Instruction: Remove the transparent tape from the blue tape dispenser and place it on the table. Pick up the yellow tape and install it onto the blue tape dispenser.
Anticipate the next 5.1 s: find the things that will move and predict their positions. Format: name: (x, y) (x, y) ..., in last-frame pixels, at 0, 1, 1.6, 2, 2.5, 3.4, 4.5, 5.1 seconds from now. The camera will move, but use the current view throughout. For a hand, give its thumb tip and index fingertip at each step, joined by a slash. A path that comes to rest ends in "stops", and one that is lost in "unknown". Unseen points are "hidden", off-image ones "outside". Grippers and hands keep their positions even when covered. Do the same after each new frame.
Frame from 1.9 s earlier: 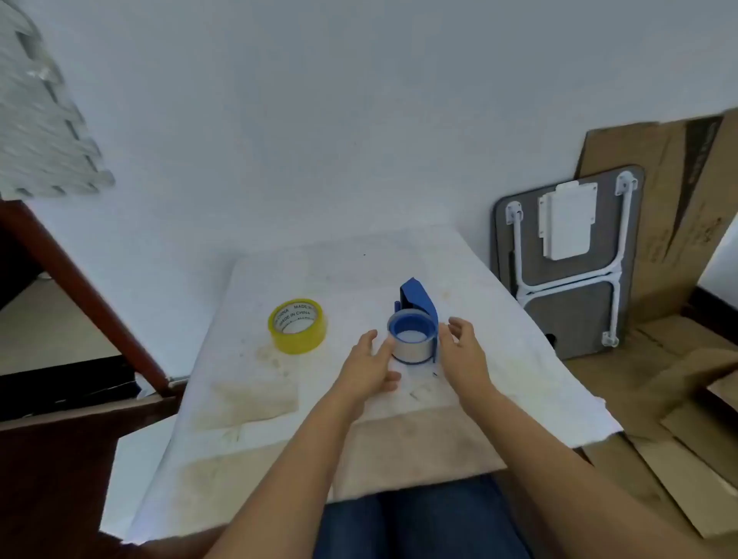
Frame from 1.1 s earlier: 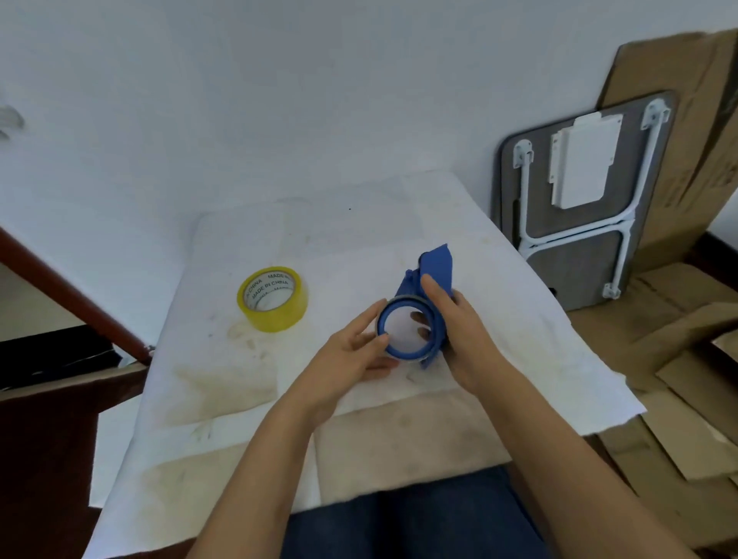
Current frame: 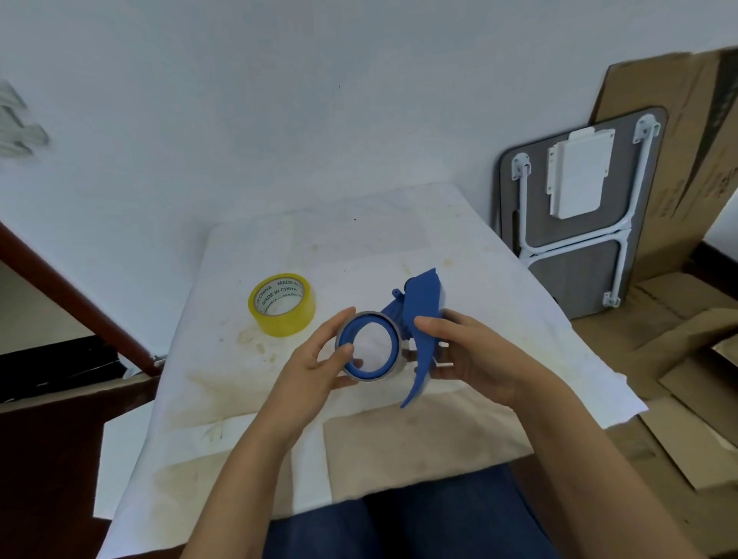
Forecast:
blue tape dispenser: (409, 328) (419, 317) (455, 311) (443, 315) (415, 337) (409, 336) stops
transparent tape roll: (371, 347) (340, 316) (364, 270) (352, 275) stops
yellow tape roll: (281, 304) (281, 304) (281, 304) (281, 304) (287, 300) (352, 330) (358, 338) (363, 352)
left hand: (352, 338)/(355, 305) (363, 340)/(313, 283) (366, 287)/(356, 243) (354, 281)/(327, 227) (313, 315)/(270, 264) (359, 333)/(338, 294) (386, 377)/(337, 286) (373, 358)/(322, 287)
right hand: (416, 324)/(405, 317) (416, 305)/(426, 302) (456, 299)/(470, 298) (447, 298)/(462, 301) (421, 310)/(428, 320) (415, 310)/(422, 313) (409, 322)/(416, 313) (419, 327)/(405, 322)

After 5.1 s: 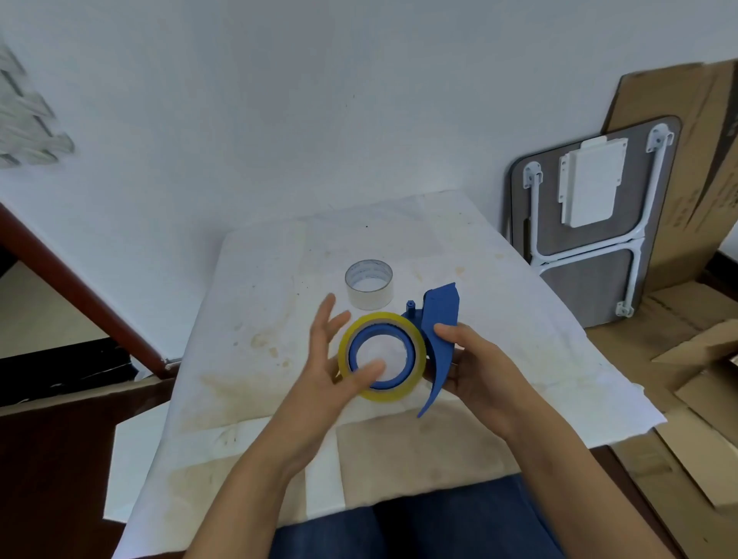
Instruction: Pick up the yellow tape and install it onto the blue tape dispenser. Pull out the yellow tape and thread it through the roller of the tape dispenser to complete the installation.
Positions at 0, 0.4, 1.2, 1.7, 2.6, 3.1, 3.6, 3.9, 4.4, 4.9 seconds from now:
blue tape dispenser: (422, 341) (422, 346) (427, 350) (399, 346) (386, 335) (380, 329) (377, 325) (377, 323) (375, 321) (384, 320)
yellow tape roll: (382, 356) (388, 371) (414, 400) (397, 394) (385, 387) (376, 381) (379, 376) (380, 372) stops
left hand: (388, 363)/(338, 292) (379, 362)/(380, 362) (411, 363)/(425, 391) (395, 365)/(412, 368) (393, 356)/(401, 357) (393, 359)/(395, 349) (386, 359)/(391, 345) (394, 376)/(395, 343) (394, 372)/(386, 340) (399, 378)/(395, 340)
right hand: (434, 333)/(418, 328) (436, 329)/(419, 306) (451, 318)/(415, 310) (420, 321)/(419, 298) (396, 339)/(401, 349) (395, 340)/(400, 349) (412, 327)/(400, 320) (402, 336)/(390, 330) (384, 351)/(386, 346) (405, 319)/(404, 324)

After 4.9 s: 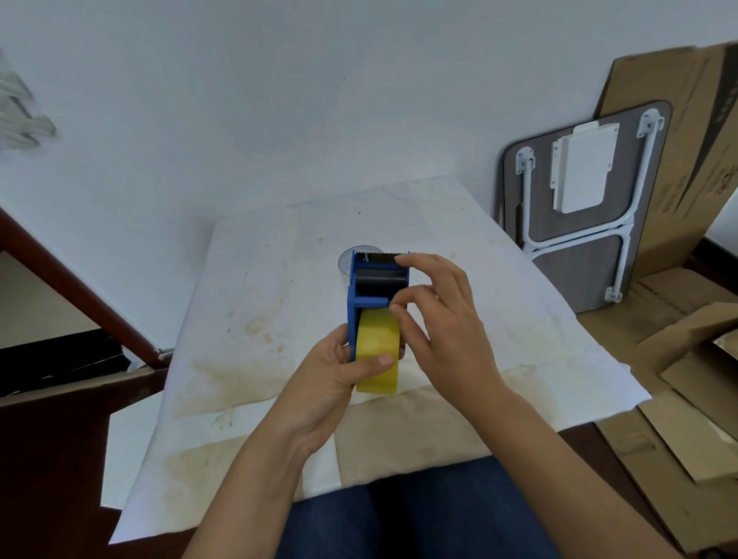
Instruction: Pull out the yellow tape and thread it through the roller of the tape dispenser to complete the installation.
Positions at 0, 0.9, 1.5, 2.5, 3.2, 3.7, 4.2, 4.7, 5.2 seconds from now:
blue tape dispenser: (377, 303) (376, 304) (389, 313) (395, 313) (404, 305) (408, 303) (408, 307) (412, 310) (420, 306)
yellow tape roll: (377, 352) (378, 355) (386, 363) (392, 361) (395, 351) (390, 352) (383, 355) (386, 358) (391, 355)
left hand: (392, 359)/(388, 323) (386, 362)/(390, 331) (398, 378)/(399, 341) (403, 355)/(384, 319) (409, 348)/(413, 317) (404, 349)/(412, 317) (390, 337)/(399, 328) (393, 339)/(403, 328) (397, 350)/(399, 329)
right hand: (398, 302)/(397, 307) (397, 290)/(403, 295) (409, 277)/(409, 280) (417, 258)/(417, 264) (424, 242)/(425, 248) (440, 236)/(439, 244) (454, 250)/(434, 248) (434, 252)/(432, 242) (455, 251)/(459, 240)

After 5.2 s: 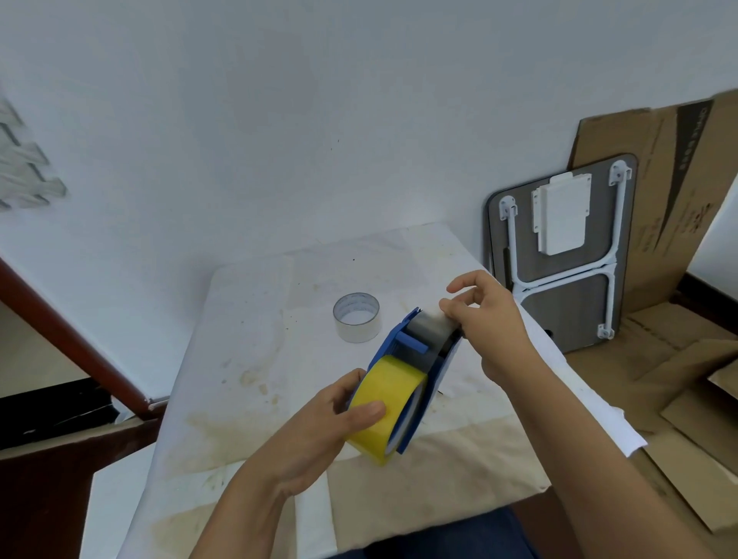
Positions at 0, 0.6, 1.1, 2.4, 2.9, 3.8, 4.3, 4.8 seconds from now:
blue tape dispenser: (412, 357) (404, 370) (411, 376) (372, 356) (372, 346) (421, 307) (409, 285) (403, 282)
transparent tape roll: (356, 316) (356, 316) (356, 316) (356, 316) (356, 316) (356, 316) (361, 289) (354, 278)
yellow tape roll: (385, 408) (380, 426) (388, 436) (355, 406) (359, 393) (415, 332) (408, 306) (403, 302)
left hand: (391, 404)/(393, 379) (388, 411)/(404, 383) (394, 395)/(406, 391) (336, 343)/(367, 351) (340, 335)/(368, 343) (352, 311)/(355, 314) (375, 321)/(362, 286) (368, 304)/(351, 282)
right hand: (443, 302)/(447, 291) (436, 305)/(441, 300) (435, 305)/(435, 295) (422, 319)/(408, 296) (399, 304)/(371, 317) (425, 311)/(429, 275) (418, 286)/(419, 261) (412, 286)/(412, 262)

